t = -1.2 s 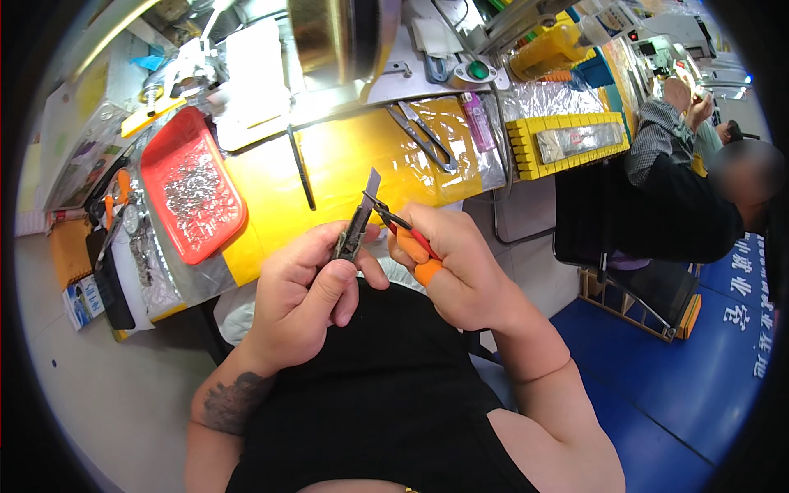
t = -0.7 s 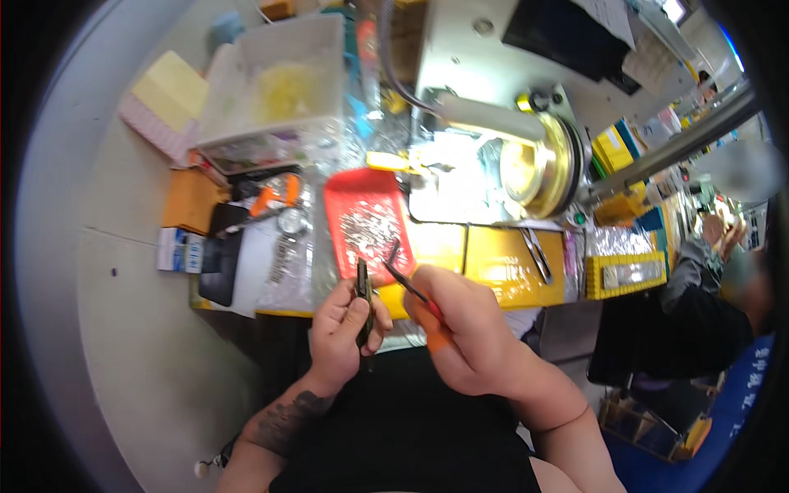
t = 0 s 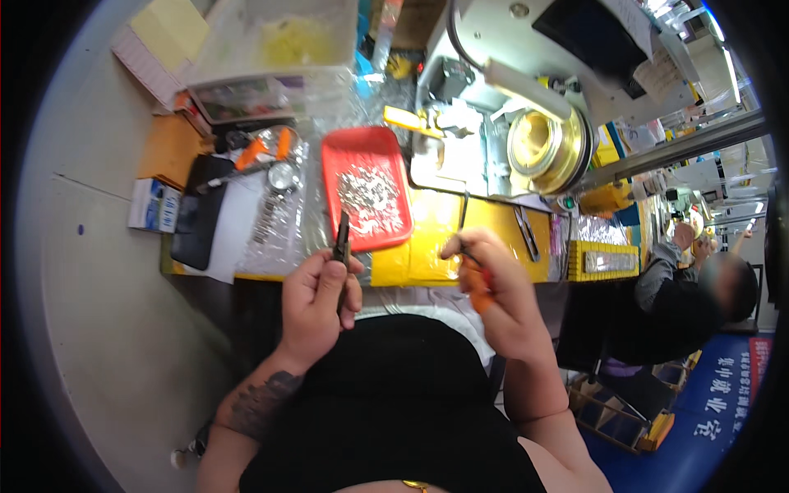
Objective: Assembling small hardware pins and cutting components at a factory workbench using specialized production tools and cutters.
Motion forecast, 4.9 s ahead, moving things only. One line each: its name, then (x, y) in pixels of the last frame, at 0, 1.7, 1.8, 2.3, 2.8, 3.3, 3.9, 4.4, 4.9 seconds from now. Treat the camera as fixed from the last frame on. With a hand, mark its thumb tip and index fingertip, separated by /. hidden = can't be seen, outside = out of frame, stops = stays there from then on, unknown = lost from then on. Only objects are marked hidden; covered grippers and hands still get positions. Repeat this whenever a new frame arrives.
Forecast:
black utility knife: (340, 256) (493, 245) (494, 243) (508, 247) stops
left hand: (339, 260)/(358, 270) (439, 263)/(439, 245) (436, 260)/(437, 244) (423, 254)/(425, 246) (411, 240)/(407, 230) (424, 220)/(410, 206) (434, 127)/(429, 133) (415, 215)/(413, 224) (419, 233)/(416, 246)
right hand: (481, 295)/(478, 284) (496, 263)/(506, 248) (494, 261)/(504, 247) (455, 229)/(463, 229) (447, 200)/(455, 195) (475, 135)/(471, 133) (389, 276)/(398, 266) (533, 240)/(543, 231) (533, 248)/(540, 241)

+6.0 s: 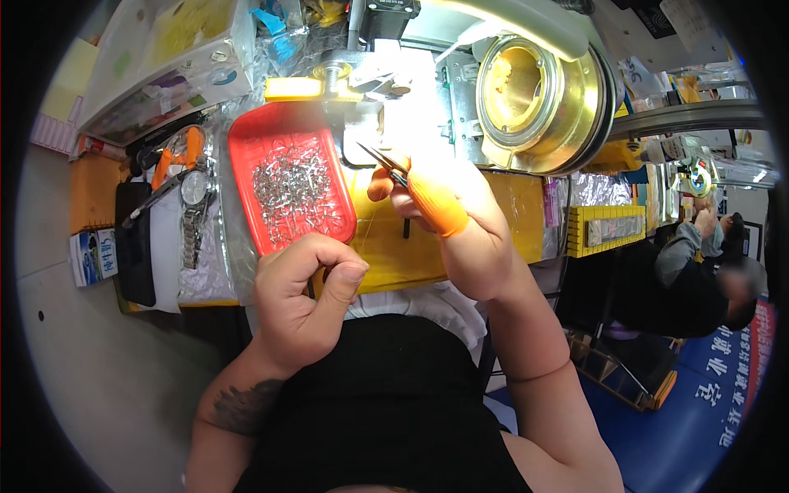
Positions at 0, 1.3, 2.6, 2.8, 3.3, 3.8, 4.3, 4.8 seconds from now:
metal thread snips: (394, 170) (516, 215) stops
left hand: (357, 261)/(353, 273) outside (242, 170)/(214, 160) (255, 179)/(223, 168) (278, 186)/(247, 177) (292, 194)/(256, 181) (373, 136)/(370, 125) (348, 86)/(345, 82)
right hand: (412, 185)/(382, 193) (522, 223)/(535, 200) (393, 103)/(396, 100) (392, 116)/(384, 118) (399, 119)/(411, 114) (406, 120)/(422, 114) (361, 187)/(374, 183) (386, 143)/(391, 122)

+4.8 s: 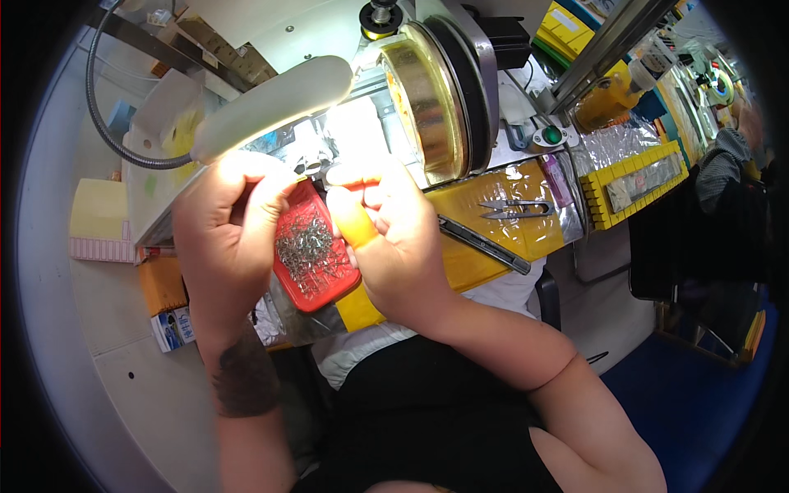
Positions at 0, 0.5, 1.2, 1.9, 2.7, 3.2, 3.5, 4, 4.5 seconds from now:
small metal pin: hidden hidden hidden hidden hidden (304, 271) (276, 251) (281, 254) (268, 246)
left hand: (279, 179)/(276, 177) (272, 215)/(266, 212) (233, 147)/(227, 139) (266, 232)/(257, 222) (292, 252)/(286, 248) (270, 245)/(273, 246) (260, 250)/(268, 250) (265, 247)/(272, 246) (260, 251)/(262, 247)
right hand: (329, 204)/(333, 183) (360, 298)/(364, 284) (358, 313)/(361, 302) (375, 329)/(377, 319) (332, 302)/(335, 294) (318, 278)/(317, 266) (293, 259)/(292, 243) (303, 262)/(302, 250) (299, 262)/(298, 250)

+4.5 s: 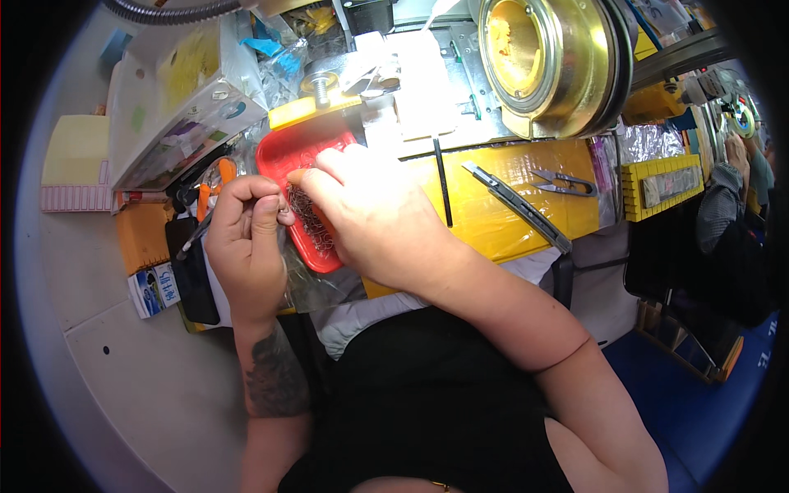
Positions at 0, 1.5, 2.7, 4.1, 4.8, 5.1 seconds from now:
left hand: (273, 194)/(276, 189) (336, 50)/(342, 43) (325, 96)/(361, 48) (337, 98)/(323, 26) (323, 74)/(329, 68) (291, 52)/(304, 30)
right hand: (322, 211)/(324, 196) (393, 69)/(389, 52) (425, 51)/(406, 66) (394, 94)/(386, 83) (455, 170)/(447, 162) (656, 145)/(659, 141)

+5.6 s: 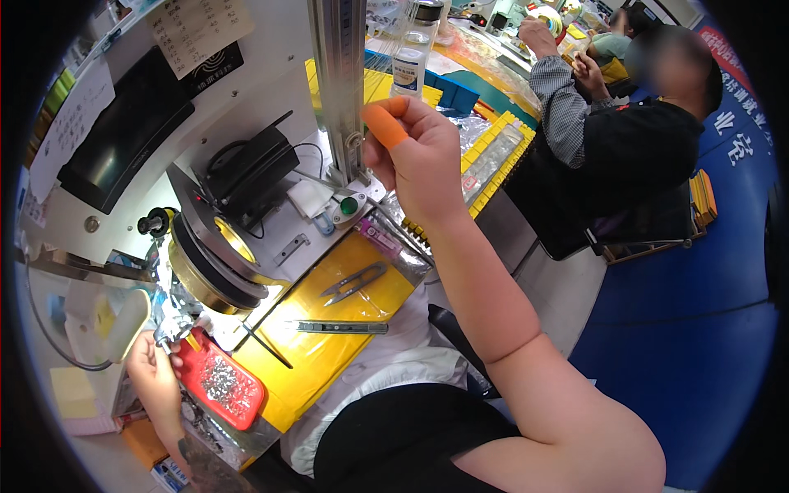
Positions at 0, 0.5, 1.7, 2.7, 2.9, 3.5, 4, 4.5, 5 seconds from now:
thin clear line: hidden (333, 318) (345, 401) (234, 286) hidden hidden hidden hidden hidden
left hand: (158, 343)/(164, 335) (323, 358)/(307, 320) (347, 403)/(341, 401) (216, 367)/(212, 365) (213, 361)/(198, 368) (190, 307)/(177, 299) (143, 353)/(150, 359) (184, 339)/(174, 317) (165, 357)/(161, 335)
right hand: (368, 113)/(364, 116) (349, 342)/(356, 336) (354, 419)/(318, 366) (262, 212)/(258, 205) (239, 238)/(234, 229) (251, 234)/(244, 234) (243, 227)/(236, 218) (264, 209)/(263, 203) (363, 119)/(371, 122)

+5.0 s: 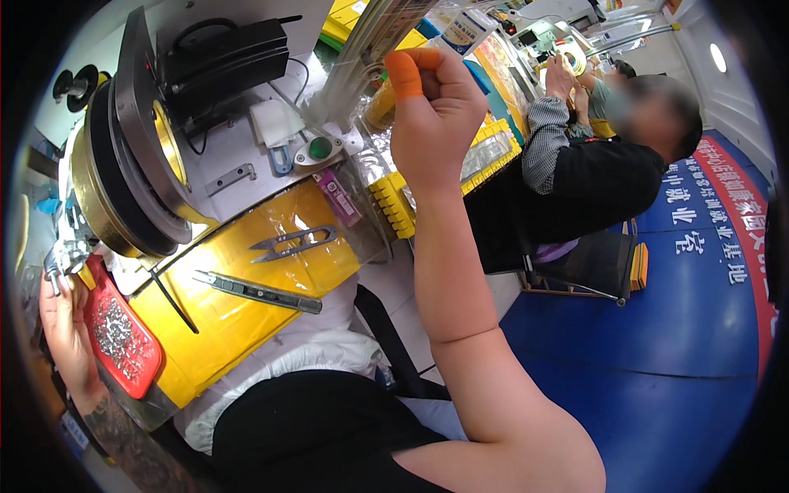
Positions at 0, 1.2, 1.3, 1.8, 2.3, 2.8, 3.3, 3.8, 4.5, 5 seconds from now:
left hand: (61, 284)/(61, 253) (41, 250)/(44, 245) unknown
right hand: (391, 59)/(396, 67) (537, 202)/(552, 187) (440, 293)/(465, 239) (104, 343)/(101, 321) (94, 249)/(95, 261) (84, 225)/(83, 216) (93, 289)/(87, 259) (112, 294)/(102, 283) (85, 243)/(83, 225) (82, 235)/(82, 226)

